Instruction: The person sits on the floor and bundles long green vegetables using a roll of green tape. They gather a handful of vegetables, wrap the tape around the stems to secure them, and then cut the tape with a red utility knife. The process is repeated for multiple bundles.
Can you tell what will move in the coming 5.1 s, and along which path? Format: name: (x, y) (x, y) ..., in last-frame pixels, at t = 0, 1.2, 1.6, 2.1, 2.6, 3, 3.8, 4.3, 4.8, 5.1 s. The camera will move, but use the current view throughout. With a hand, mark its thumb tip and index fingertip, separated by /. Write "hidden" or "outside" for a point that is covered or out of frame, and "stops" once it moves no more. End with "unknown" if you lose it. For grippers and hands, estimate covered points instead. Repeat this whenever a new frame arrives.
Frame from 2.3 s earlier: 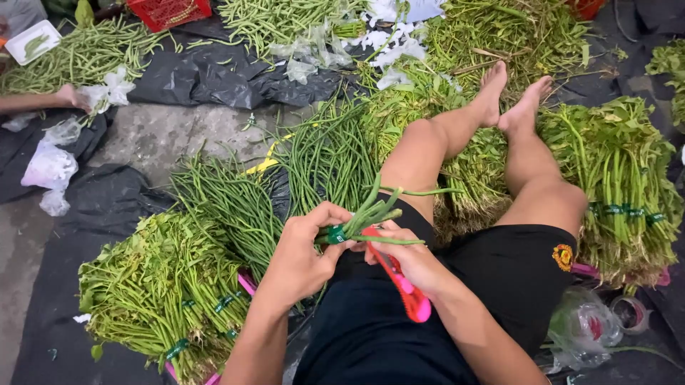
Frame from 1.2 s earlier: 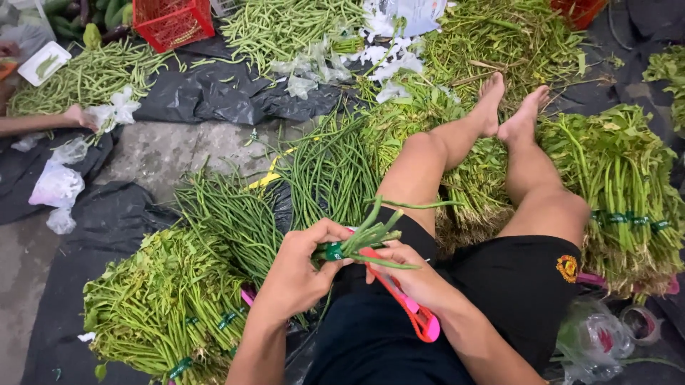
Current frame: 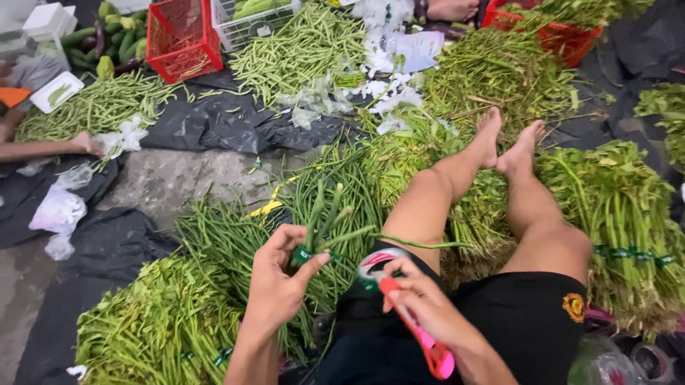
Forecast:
taped bundle of long beans: (308, 250) (342, 243) (380, 270) (373, 268) (367, 268) (371, 268) (182, 223) (255, 275) hidden hidden
roll of green tape: (381, 268) (412, 264) (414, 272) (409, 298) (401, 307) (400, 307) (420, 302) (420, 304) (420, 325) (419, 313)
red utility knife: (418, 329) (455, 309) (452, 314) (453, 318) (427, 330) (419, 329) (426, 321) (421, 323) (424, 335) (434, 328)
left hand: (327, 261)/(317, 241) (343, 260)/(359, 244) (383, 292)/(384, 255) (378, 286)/(373, 274) (374, 284)/(374, 269) (374, 283)/(369, 264) (185, 225)/(156, 228) (294, 325)/(292, 315) (366, 269)/(359, 259) (378, 259)/(345, 244)
right hand: (393, 296)/(389, 312) (440, 281)/(430, 295) (438, 286)/(430, 304) (429, 303)/(417, 313) (413, 329)/(398, 324) (408, 330)/(405, 332) (420, 324)/(412, 319) (415, 327)/(405, 318) (423, 338)/(425, 341) (539, 87)/(545, 109)

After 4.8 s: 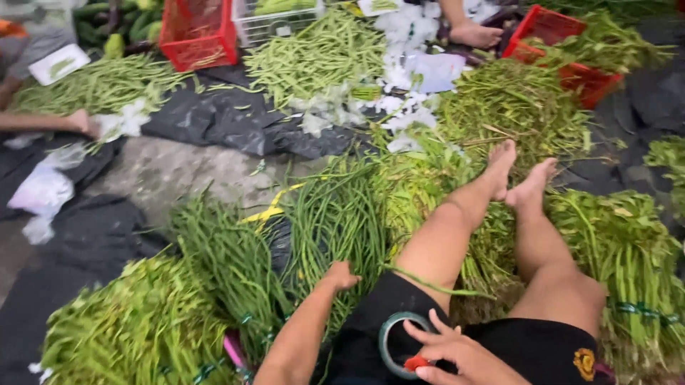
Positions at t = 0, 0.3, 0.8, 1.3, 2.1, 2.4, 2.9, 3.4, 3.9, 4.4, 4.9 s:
roll of green tape: (408, 344) (437, 304) (411, 350) stops
red utility knife: (422, 367) (426, 354) (440, 352) (453, 350) (432, 327) (426, 313) (442, 334) (500, 346) (483, 344) (496, 352) (487, 345)
handful of loose long beans: hidden hidden hidden (353, 251) (340, 233) (320, 226) (388, 303) (428, 330) (412, 314) (419, 313) (442, 316)
single long bean: (439, 289) (439, 289) (439, 289) (452, 276) (417, 279) (419, 272) hidden hidden hidden hidden hidden
left hand: (358, 279)/(351, 268) (371, 271)/(338, 251) (364, 265)/(337, 254) (373, 281)/(360, 266) (352, 237)/(350, 244) (333, 217)/(328, 229) (413, 362)/(400, 297) outside/(442, 325) (429, 338)/(425, 298) (445, 354)/(430, 295) (454, 358)/(450, 305)
right hand: (422, 371)/(422, 372) (563, 124)/(563, 145) (590, 150)/(563, 159) (591, 151)/(560, 159) (584, 163)/(572, 167) (557, 139)/(539, 137) (437, 327)/(420, 316) (484, 333)/(494, 279) (461, 336)/(487, 272) (468, 342)/(451, 297) (456, 326)/(455, 294)

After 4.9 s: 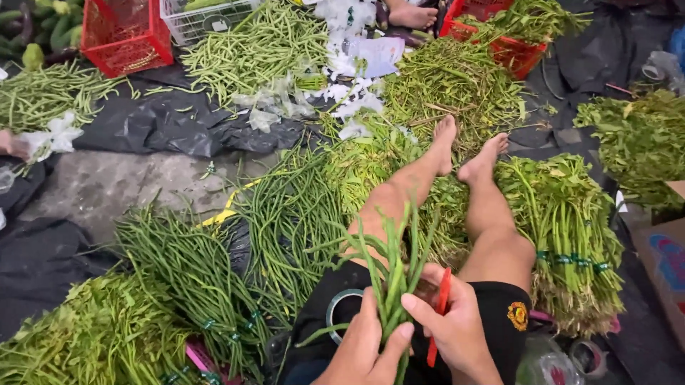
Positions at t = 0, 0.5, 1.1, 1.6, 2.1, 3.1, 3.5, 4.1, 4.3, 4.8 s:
red utility knife: (439, 315) (439, 314) (427, 316) (468, 326) (464, 319) (425, 317) (421, 321) (412, 299) (416, 299) (424, 304)
handful of loose long beans: (394, 294) (392, 288) (379, 288) (355, 287) (362, 280) (352, 300) (357, 302) (365, 290) (366, 294) (390, 288)
left hand: (404, 331)/(398, 282) (402, 331)/(397, 276) (375, 300)/(380, 283) (265, 231)/(271, 226) (298, 229)/(298, 219) (334, 250)/(345, 250) (333, 252)/(346, 253) (361, 267)/(371, 254) (359, 266)/(376, 258) (380, 278)/(387, 281)
right hand: (410, 302)/(408, 273) (409, 303)/(405, 278) (403, 305)/(393, 279) (461, 317)/(442, 290) (450, 309)/(431, 288) (406, 293)/(396, 288) (401, 298)/(383, 293) (379, 308)/(379, 286) (387, 297)/(374, 292) (379, 313)/(389, 300)

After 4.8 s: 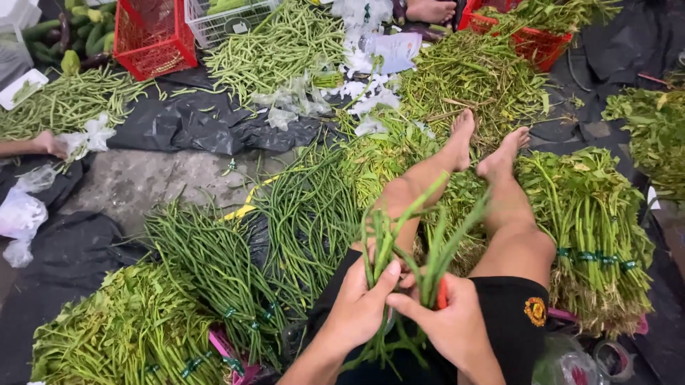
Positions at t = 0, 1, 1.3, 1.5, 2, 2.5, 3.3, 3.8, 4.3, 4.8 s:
red utility knife: (441, 296) (521, 304) (495, 303) (481, 314) (437, 331) (447, 325) (435, 315) (398, 321) (423, 298) (445, 218)
handful of loose long beans: (407, 278) (499, 278) (474, 270) (461, 284) (396, 283) (350, 273) (348, 271) (347, 280) (321, 287) (319, 286)
left hand: (396, 268)/(403, 270) (313, 181)/(308, 174) (370, 239)/(346, 227) (369, 238)/(386, 262) (373, 222)/(389, 205) (280, 202)/(293, 223) (298, 210)/(308, 233) (338, 229)/(345, 263) (300, 227)/(305, 252) (298, 228)/(301, 251)
right hand: (395, 303)/(405, 291) (502, 274)/(504, 278) (461, 276)/(466, 263) (441, 292)/(443, 280) (409, 335)/(417, 335) (415, 331)/(411, 311) (405, 317)/(397, 297) (379, 327)/(386, 322) (404, 290)/(394, 295) (436, 189)/(433, 203)

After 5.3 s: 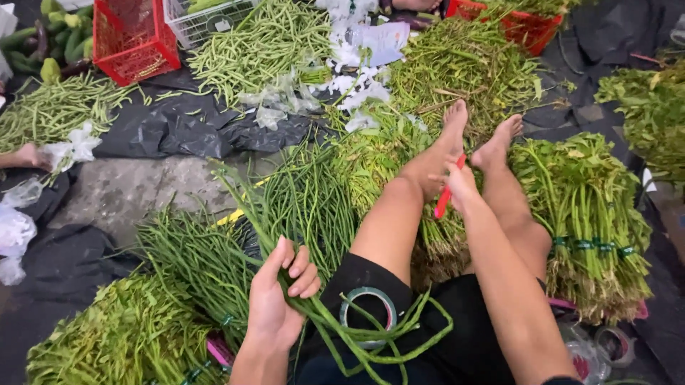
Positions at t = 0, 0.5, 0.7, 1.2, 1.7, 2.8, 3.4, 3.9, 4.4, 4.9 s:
roll of green tape: (367, 317) (367, 317) (339, 310) (345, 323) (364, 328) stops
red utility knife: (448, 188) (436, 239) (384, 314) (393, 334) (411, 285) (436, 292) (442, 291) (454, 287) (466, 281) (449, 289)
handful of loose long beans: (304, 297) (154, 265) (158, 268) (196, 275) (371, 282) (396, 284) (391, 281) (393, 284) (394, 281) (401, 279)
left hand: (279, 241)/(285, 263) outside/(52, 245) (72, 244)/(118, 265) (188, 236)/(206, 259) (380, 302)/(378, 319) (386, 303)/(407, 281) (377, 296)/(395, 297) (379, 300)/(391, 310) (377, 296)/(383, 314) (379, 293)/(395, 290)
right hand: (448, 164)/(445, 155) (416, 244)/(404, 237) (347, 340)/(339, 303) (359, 357)/(357, 338) (385, 289)/(384, 257) (418, 267)/(424, 271) (411, 275)/(426, 278) (422, 273)/(423, 265) (437, 266)/(447, 255) (435, 259)/(433, 250)

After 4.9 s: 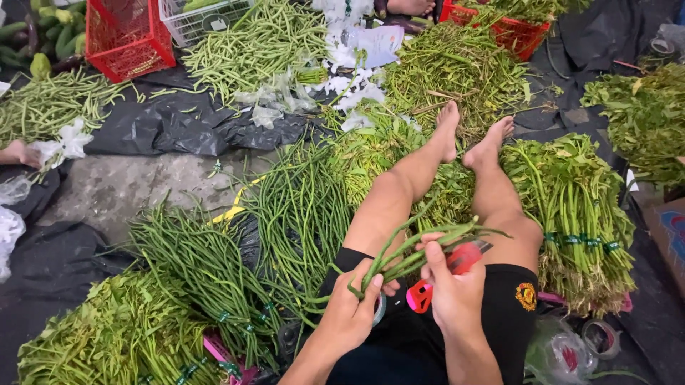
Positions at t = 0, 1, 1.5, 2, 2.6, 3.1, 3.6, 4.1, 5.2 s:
red utility knife: (445, 275) (442, 280) (441, 278) (443, 279) (436, 280) (436, 276) (409, 288) (422, 288) (417, 289)
handful of loose long beans: (398, 265) (403, 269) (402, 270) (402, 272) (406, 279) (400, 281) (392, 276) (387, 281) (393, 278)
left hand: (377, 278)/(393, 275) (379, 284)/(391, 282) (385, 288)/(389, 296) (387, 292)/(394, 295) (390, 310)/(423, 291) (377, 307)/(403, 281) (374, 285)/(387, 273) (370, 300)/(379, 289) (372, 304)/(380, 295)
right hand: (432, 246)/(430, 238) (452, 245)/(447, 220) (446, 245)/(437, 234) (437, 249)/(429, 239) (438, 237)/(407, 241) (425, 249)/(430, 247) (381, 283)/(385, 282) (413, 262)/(408, 258) (403, 263)/(392, 260)

